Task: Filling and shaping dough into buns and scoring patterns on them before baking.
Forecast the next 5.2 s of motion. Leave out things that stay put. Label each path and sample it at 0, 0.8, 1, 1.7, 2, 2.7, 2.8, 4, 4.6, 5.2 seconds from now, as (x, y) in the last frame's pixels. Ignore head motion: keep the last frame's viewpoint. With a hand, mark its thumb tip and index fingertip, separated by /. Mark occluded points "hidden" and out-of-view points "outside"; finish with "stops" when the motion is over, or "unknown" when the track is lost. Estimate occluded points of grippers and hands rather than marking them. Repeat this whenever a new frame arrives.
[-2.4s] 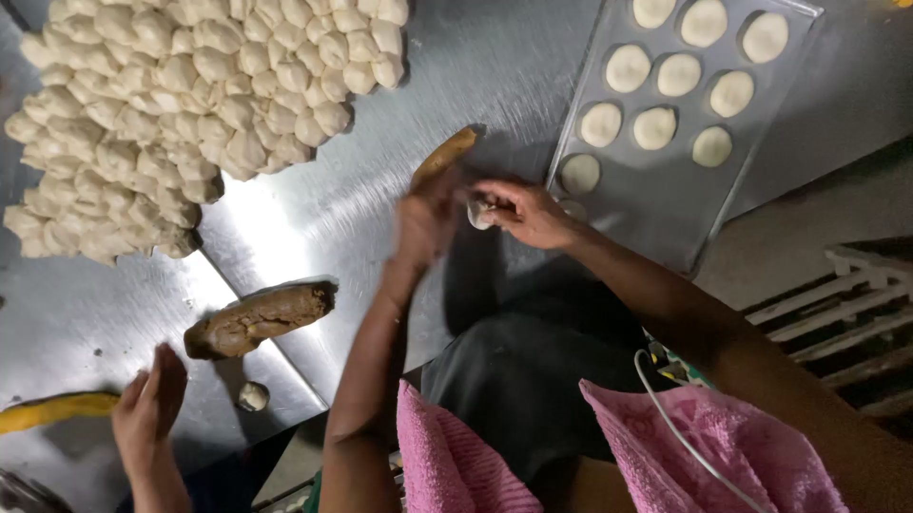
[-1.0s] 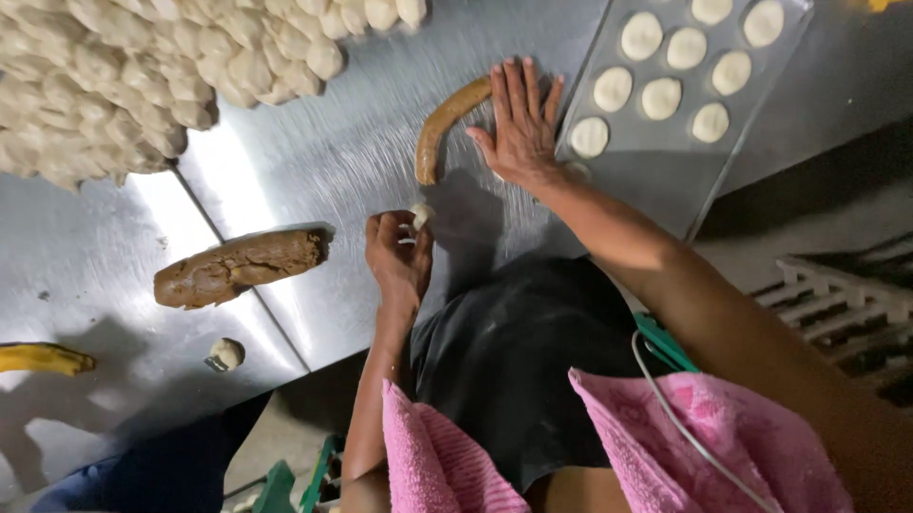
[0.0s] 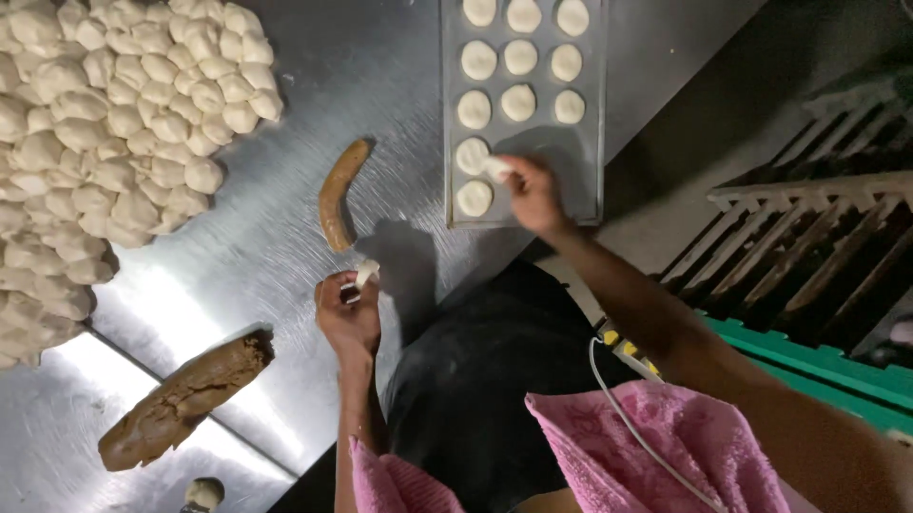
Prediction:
white dough bun: (498, 168) (514, 150) (536, 138) stops
white dough bun: (367, 271) (390, 262) (392, 270) (386, 269) (372, 275) (392, 265) (383, 271) (368, 259) (438, 213) (424, 226)
small piece of brown filling: hidden hidden hidden hidden (415, 149) (418, 132) (419, 129) (423, 144) (439, 211) hidden
left hand: (372, 276)/(357, 276) (398, 274)/(385, 253) (402, 273)/(389, 268) (393, 271)/(379, 265) (376, 276)/(365, 268) (393, 266)/(387, 257) (383, 270)/(379, 263) (366, 260)/(361, 253) (442, 224)/(435, 201) (424, 240)/(415, 217)
right hand: (503, 174)/(499, 159) (500, 152)/(503, 135) (432, 161)/(426, 143) (385, 157)/(374, 151) (411, 166)/(401, 143) (390, 149)/(392, 150) (409, 133)/(407, 124) (425, 163)/(418, 132) (454, 213)/(433, 184) (439, 228)/(416, 218)

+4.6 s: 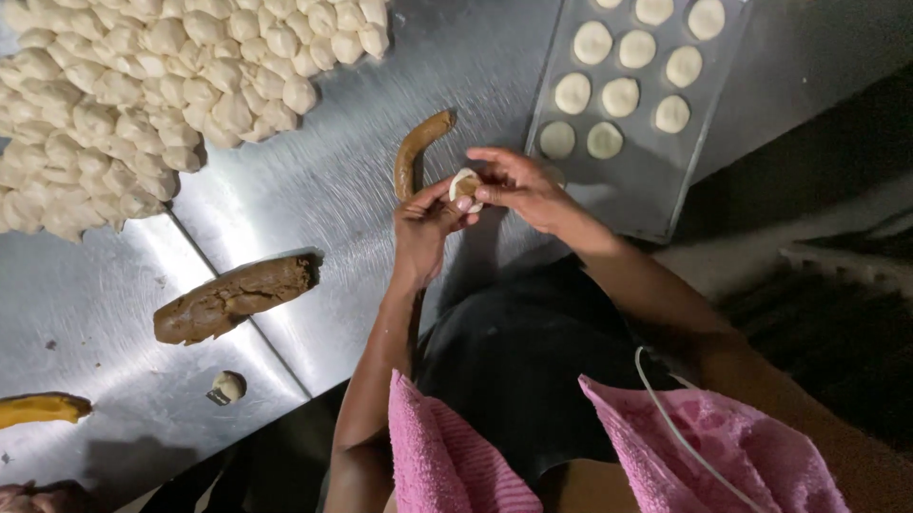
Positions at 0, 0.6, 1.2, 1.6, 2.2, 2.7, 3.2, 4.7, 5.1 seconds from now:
metal baking tray: (625, 97) (625, 97) (625, 97) (625, 97) (625, 97) (625, 97) (625, 97) (606, 124) (566, 100)
thin light-brown filling rope: (412, 147) (412, 147) (412, 147) (412, 147) (412, 147) (412, 147) (412, 147) (412, 147) (356, 175)
white dough bun: (465, 188) (443, 204) (393, 275) (392, 253) (435, 204) (440, 201) (574, 191) (556, 193) (556, 193)
left hand: (466, 199)/(465, 176) (444, 212)/(441, 186) (390, 273)/(370, 246) (358, 280)/(342, 267) (353, 263)/(344, 250) (357, 256)/(352, 247) (418, 246)/(413, 234) (479, 231)/(477, 217) (353, 223)/(332, 214)
right hand: (480, 192)/(467, 159) (462, 202)/(442, 187) (424, 259)/(414, 259) (400, 238)/(398, 236) (403, 166)/(409, 111) (454, 200)/(442, 179) (575, 208)/(594, 187) (679, 209)/(686, 229) (431, 177)/(423, 149)

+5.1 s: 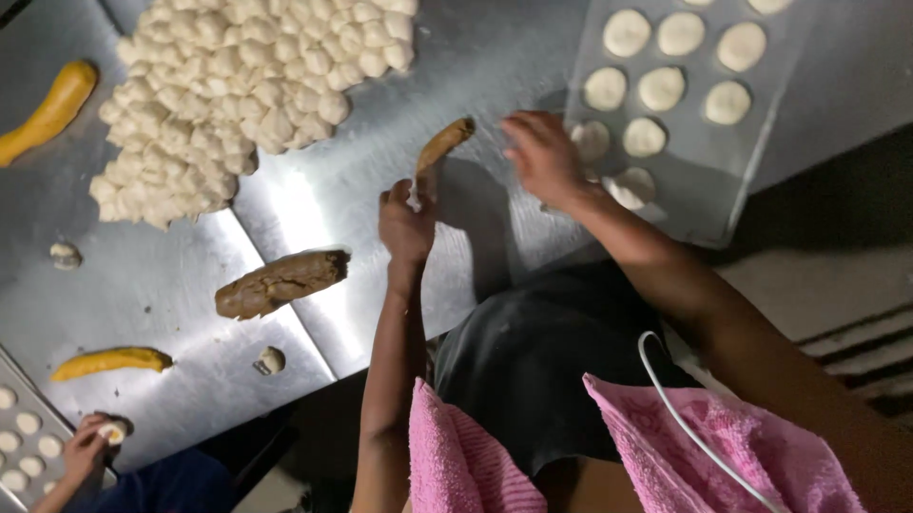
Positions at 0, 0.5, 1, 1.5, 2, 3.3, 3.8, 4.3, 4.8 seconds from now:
white dough bun: hidden hidden hidden (71, 30) (394, 213) (465, 183) (485, 199) (469, 213) (483, 135)
left hand: (429, 194)/(411, 183) (405, 167)/(412, 153) (273, 79)/(249, 66) (112, 77)/(12, 43) (403, 221)/(400, 207) (469, 182)/(473, 170) (488, 206)/(486, 194) (454, 216)/(445, 187) (427, 194)/(422, 181)
right hand: (508, 151)/(504, 121) (469, 136)/(462, 115) (476, 140)/(468, 112) (465, 124)/(450, 100) (475, 124)/(472, 120) (489, 179)/(472, 160) (497, 196)/(494, 196) (490, 213)/(475, 213) (489, 140)/(492, 139)

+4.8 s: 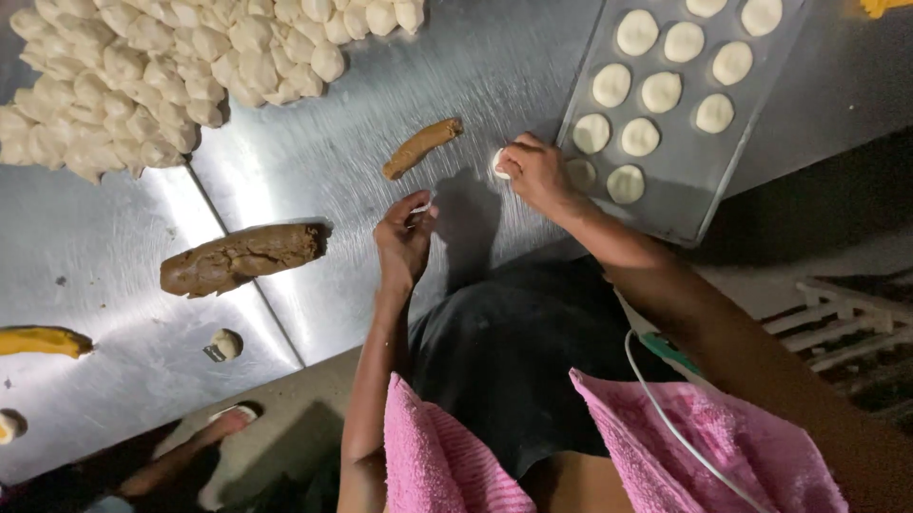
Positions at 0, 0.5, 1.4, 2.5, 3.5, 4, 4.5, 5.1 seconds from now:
thin light-brown filling rope: (421, 145) (421, 145) (421, 145) (421, 145) (468, 115) (466, 123) (497, 114) (497, 114)
white dough bun: (504, 162) (509, 93) (470, 9) (747, 131) (834, 105) stops
white dough bun: hidden hidden hidden (463, 162) (448, 206) (426, 217) (466, 148) (517, 161)
left hand: (430, 212)/(425, 198) (444, 152)/(438, 140) outside (470, 158)/(466, 147) (450, 205)/(444, 196) (424, 216)/(420, 207) (457, 157)/(460, 151) (514, 155)/(515, 148)
right hand: (501, 163)/(504, 162) (484, 113)/(496, 56) (494, 137)/(495, 120) (704, 176)/(705, 154) (504, 117)/(503, 94) (482, 122)/(477, 114) (532, 152)/(527, 117) (529, 154)/(522, 139)

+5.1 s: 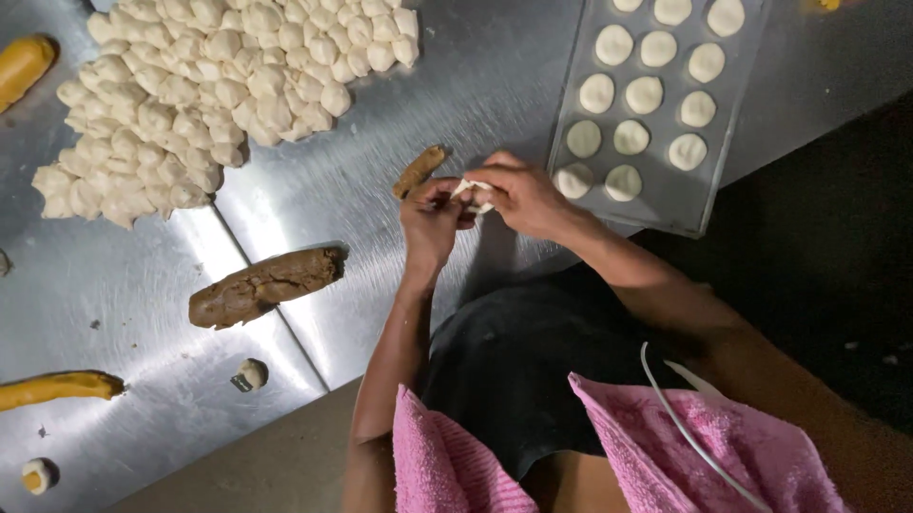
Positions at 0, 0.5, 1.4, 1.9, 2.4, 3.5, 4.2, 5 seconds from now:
metal baking tray: (648, 94) (648, 94) (648, 94) (648, 94) (648, 94) (590, 135) (544, 116) (550, 98)
white dough bun: (631, 137) (631, 137) (631, 137) (631, 137) (631, 137) (631, 137) (533, 161) (520, 167)
white dough bun: (622, 182) (622, 182) (622, 182) (622, 182) (622, 182) (622, 182) (537, 204) (539, 189)
white dough bun: (686, 151) (686, 151) (686, 151) (686, 151) (686, 151) (686, 151) (624, 144) (618, 109)
white dough bun: (474, 195) (478, 207) (485, 212) (503, 209) (539, 230) (601, 235) (580, 211) (576, 209)
left hand: (468, 191)/(470, 184) (465, 209)/(473, 198) (416, 221)/(404, 203) (410, 240)/(403, 227) (427, 250)/(423, 239) (471, 201)/(454, 201) (445, 211)/(438, 219) (516, 99)/(482, 37)
right hand: (481, 190)/(474, 175) (495, 208)/(487, 202) (487, 204)/(483, 206) (464, 171)/(481, 114) (539, 242)/(538, 223) (634, 235)/(637, 260) (608, 214)/(613, 207) (535, 103)/(565, 49)

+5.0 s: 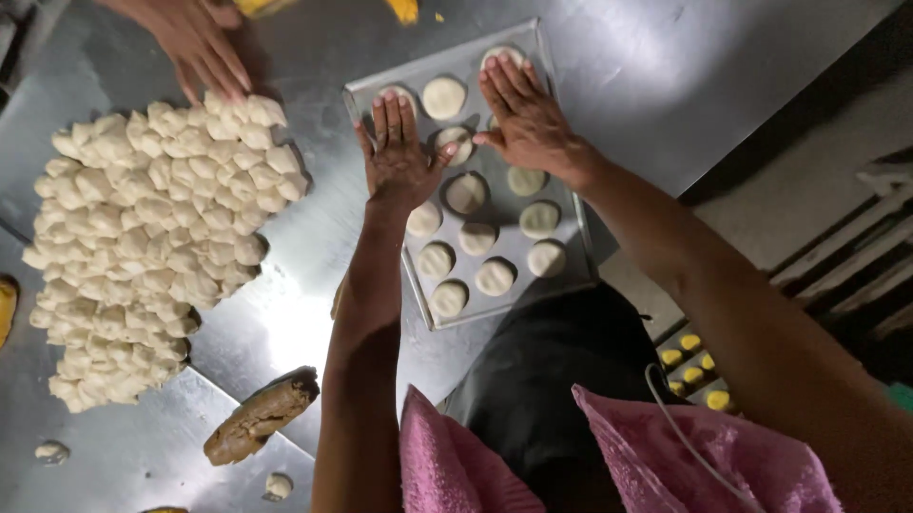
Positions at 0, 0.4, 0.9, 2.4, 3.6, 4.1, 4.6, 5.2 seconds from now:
white dough bun: (478, 237) (478, 237) (478, 237) (478, 237) (478, 237) (498, 226) (509, 222) (509, 222)
white dough bun: (495, 276) (495, 276) (495, 276) (495, 276) (495, 276) (495, 276) (495, 276) (526, 278)
white dough bun: (539, 219) (539, 219) (539, 219) (539, 219) hidden (560, 220) (567, 214) (567, 214)
left hand: (456, 146)/(400, 97) (455, 146)/(405, 98) (495, 134)/(454, 78) (483, 231)/(450, 177) (503, 285)/(468, 231) (535, 280)/(511, 221) (515, 282)/(502, 231) (508, 321)/(492, 273)
right hand: (477, 141)/(487, 75) (488, 131)/(488, 80) (492, 176)/(495, 123) (476, 218)/(476, 164) (523, 208)/(538, 152) (535, 256)/(546, 208) (548, 272)/(555, 223) (513, 309)/(512, 259)

